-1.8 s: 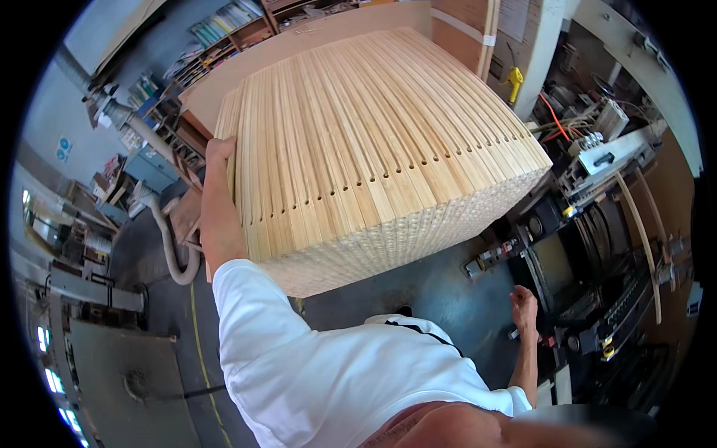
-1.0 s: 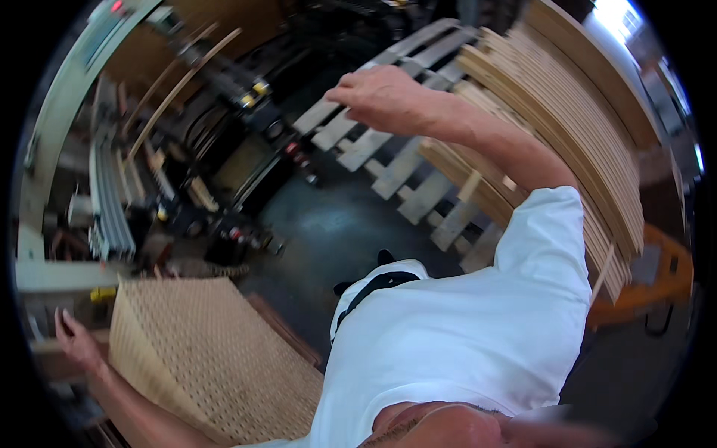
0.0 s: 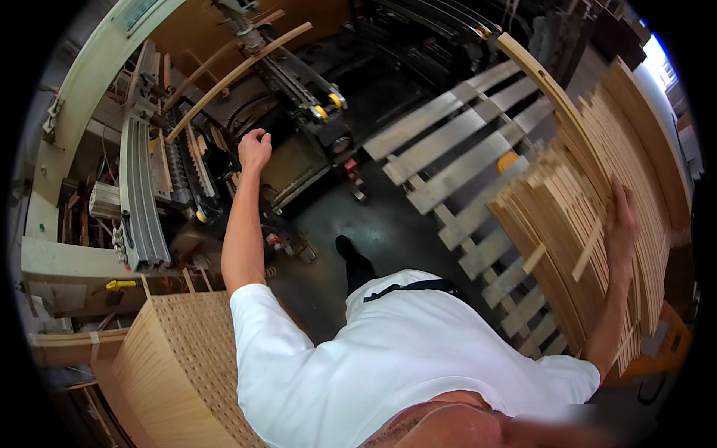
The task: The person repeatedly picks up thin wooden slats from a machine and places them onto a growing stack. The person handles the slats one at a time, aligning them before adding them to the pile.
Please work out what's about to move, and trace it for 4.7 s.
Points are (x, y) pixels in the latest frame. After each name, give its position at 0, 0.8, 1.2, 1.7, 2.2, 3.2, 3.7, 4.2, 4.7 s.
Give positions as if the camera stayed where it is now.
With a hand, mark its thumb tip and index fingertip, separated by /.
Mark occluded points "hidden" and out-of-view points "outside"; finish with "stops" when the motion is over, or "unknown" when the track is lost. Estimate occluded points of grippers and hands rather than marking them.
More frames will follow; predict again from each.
grooved wooden slat: (230, 77) (241, 98) (265, 159) (262, 178) (255, 205) outside outside outside hidden
grooved wooden slat: (608, 185) (334, 55) (249, 78) (234, 76) (230, 86) (233, 75) stops
left hand: (268, 134)/(262, 130) (260, 92)/(252, 89) (295, 153)/(290, 146) (286, 179)/(277, 177) (278, 184)/(268, 188) outside outside outside (100, 396)/(96, 398)
right hand: (614, 201)/(615, 175) (340, 58)/(325, 48) (251, 86)/(238, 86) (232, 85)/(227, 84) (230, 86)/(226, 85) (197, 155)/(190, 151) (281, 268)/(273, 268) (331, 263)/(323, 259) (406, 201)/(392, 184)

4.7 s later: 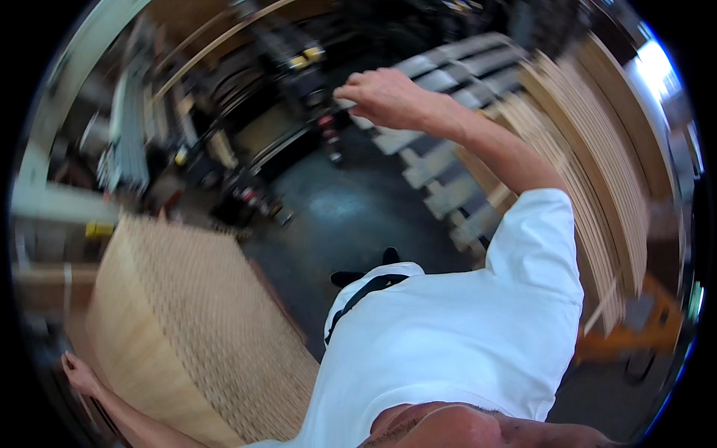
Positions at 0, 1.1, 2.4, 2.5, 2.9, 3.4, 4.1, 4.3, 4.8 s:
grooved wooden slat: (222, 38) (222, 38) (229, 125) (230, 129) (240, 128) (223, 127) (194, 411) outside outside
grooved wooden slat: hidden (596, 155) (225, 51) (222, 49) (218, 48) stops
left hand: (66, 350)/(63, 355) (238, 65)/(230, 62) (253, 111)/(249, 107) (252, 115)/(248, 113) (261, 114)/(255, 115) (244, 118)/(236, 121) (223, 427)/(223, 430) outside outside
right hand: (356, 112)/(342, 97) (596, 163)/(600, 148) (216, 55)/(206, 59) (214, 53)/(207, 54) (213, 51)/(208, 52) (212, 50)/(207, 51) (177, 75)/(173, 71) (178, 139)/(172, 138) (259, 205)/(251, 204)

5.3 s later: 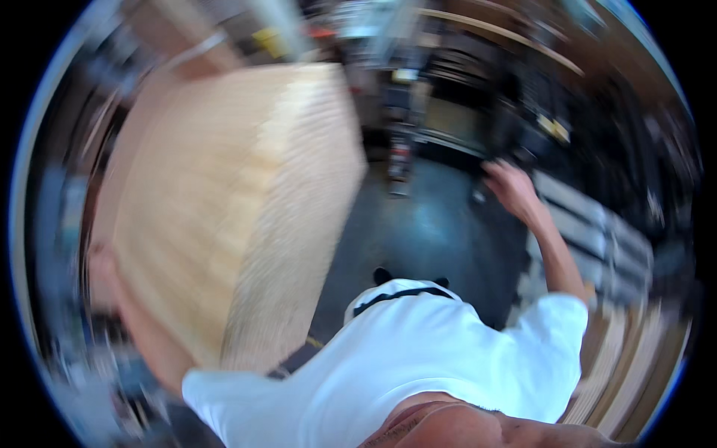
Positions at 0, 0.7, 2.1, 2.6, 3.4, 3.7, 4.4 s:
grooved wooden slat: (504, 32) (504, 32) (494, 109) (470, 136) (479, 137) (465, 135) (186, 302)
grooved wooden slat: hidden (593, 422) (561, 75) (509, 37) (504, 33) (504, 33) (511, 32)
left hand: (104, 240)/(104, 237) (526, 118)/(525, 109) (514, 113)/(516, 105) (496, 138)/(494, 130) (509, 138)/(504, 130) (498, 133)/(491, 122) (193, 311)/(189, 304)
right hand: (491, 183)/(486, 166) (603, 415)/(605, 417) (555, 73)/(545, 59) (496, 36)/(494, 33) (488, 30)/(486, 29) (489, 29)/(489, 26) (434, 81)/(429, 79)

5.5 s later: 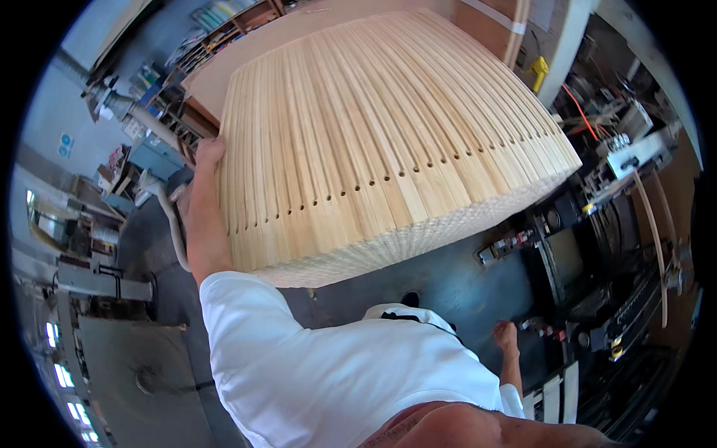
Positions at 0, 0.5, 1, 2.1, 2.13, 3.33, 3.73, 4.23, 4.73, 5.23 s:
grooved wooden slat: (658, 244) (658, 244) (658, 244) (658, 244) (654, 242) (606, 295) (612, 295) (622, 290) (531, 275) (198, 162)
grooved wooden slat: hidden hidden outside outside outside (655, 250) (654, 246) (654, 244) (657, 235) (659, 250)
left hand: (220, 135)/(214, 144) outside (617, 345)/(621, 343) (645, 255)/(652, 242) (646, 254)/(654, 242) (599, 315)/(602, 305) (605, 313)/(606, 301) (607, 304)/(607, 288) (508, 282)/(490, 258) (197, 157)/(194, 167)
right hand: (495, 326)/(497, 323) (550, 354)/(562, 341) outside unknown

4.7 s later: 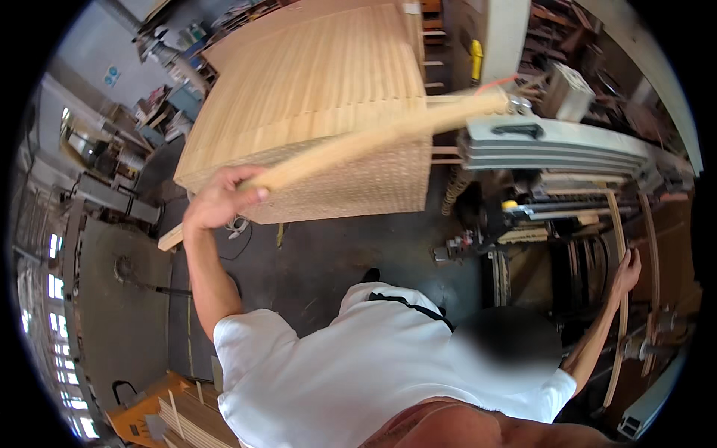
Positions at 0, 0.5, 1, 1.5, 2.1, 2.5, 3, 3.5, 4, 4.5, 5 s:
grooved wooden slat: (264, 183) (190, 110) (216, 101) (230, 95) hidden hidden hidden hidden hidden hidden hidden
grooved wooden slat: (624, 280) (626, 301) stops
left hand: (267, 192)/(270, 176) (190, 107)/(190, 113) (220, 97)/(217, 103) (226, 89)/(223, 94) (143, 142)/(156, 143) (181, 172)/(196, 179) (213, 187)/(222, 189) (226, 204)/(232, 203) (237, 204)/(241, 202) (225, 198)/(231, 197) (208, 183)/(215, 181)
right hand: (628, 248)/(634, 248) (467, 231)/(469, 226) (425, 278)/(427, 280) (410, 303)/(414, 302) (399, 315)/(400, 312) (392, 304)/(396, 300) (359, 315)/(361, 314) (353, 301)/(355, 299) (357, 316)/(363, 319) (354, 309)/(357, 311) (338, 321)/(340, 322)

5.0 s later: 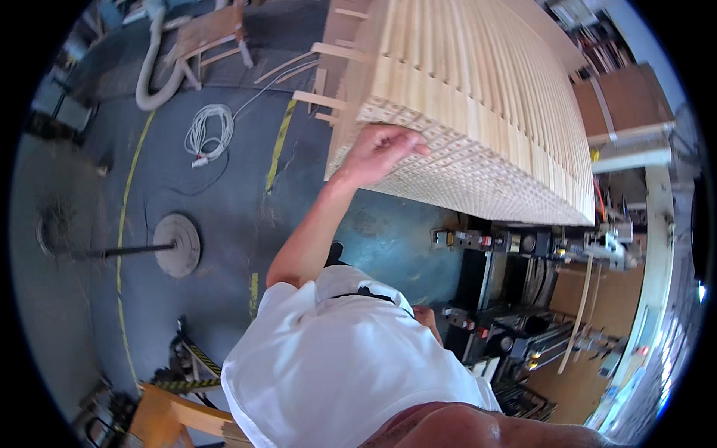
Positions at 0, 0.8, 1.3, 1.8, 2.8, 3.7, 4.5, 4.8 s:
grooved wooden slat: (581, 314) (581, 314) (581, 314) (581, 314) (581, 311) (561, 311) (574, 296) (602, 265)
grooved wooden slat: hidden hidden hidden outside (542, 400) (572, 313) (575, 304) (575, 305)
left hand: (415, 141)/(423, 143) (401, 130)/(404, 151) (445, 310)/(449, 309) (448, 340)/(449, 336) (569, 313)/(580, 309) (544, 317)/(547, 312) (559, 301)/(561, 289) (597, 273)/(591, 256)
right hand: (411, 310)/(410, 311) (406, 314)/(404, 315) (469, 446)/(479, 447) outside (538, 402)/(546, 398) (575, 301)/(576, 299) (578, 295)/(577, 296) (578, 294)/(578, 295)

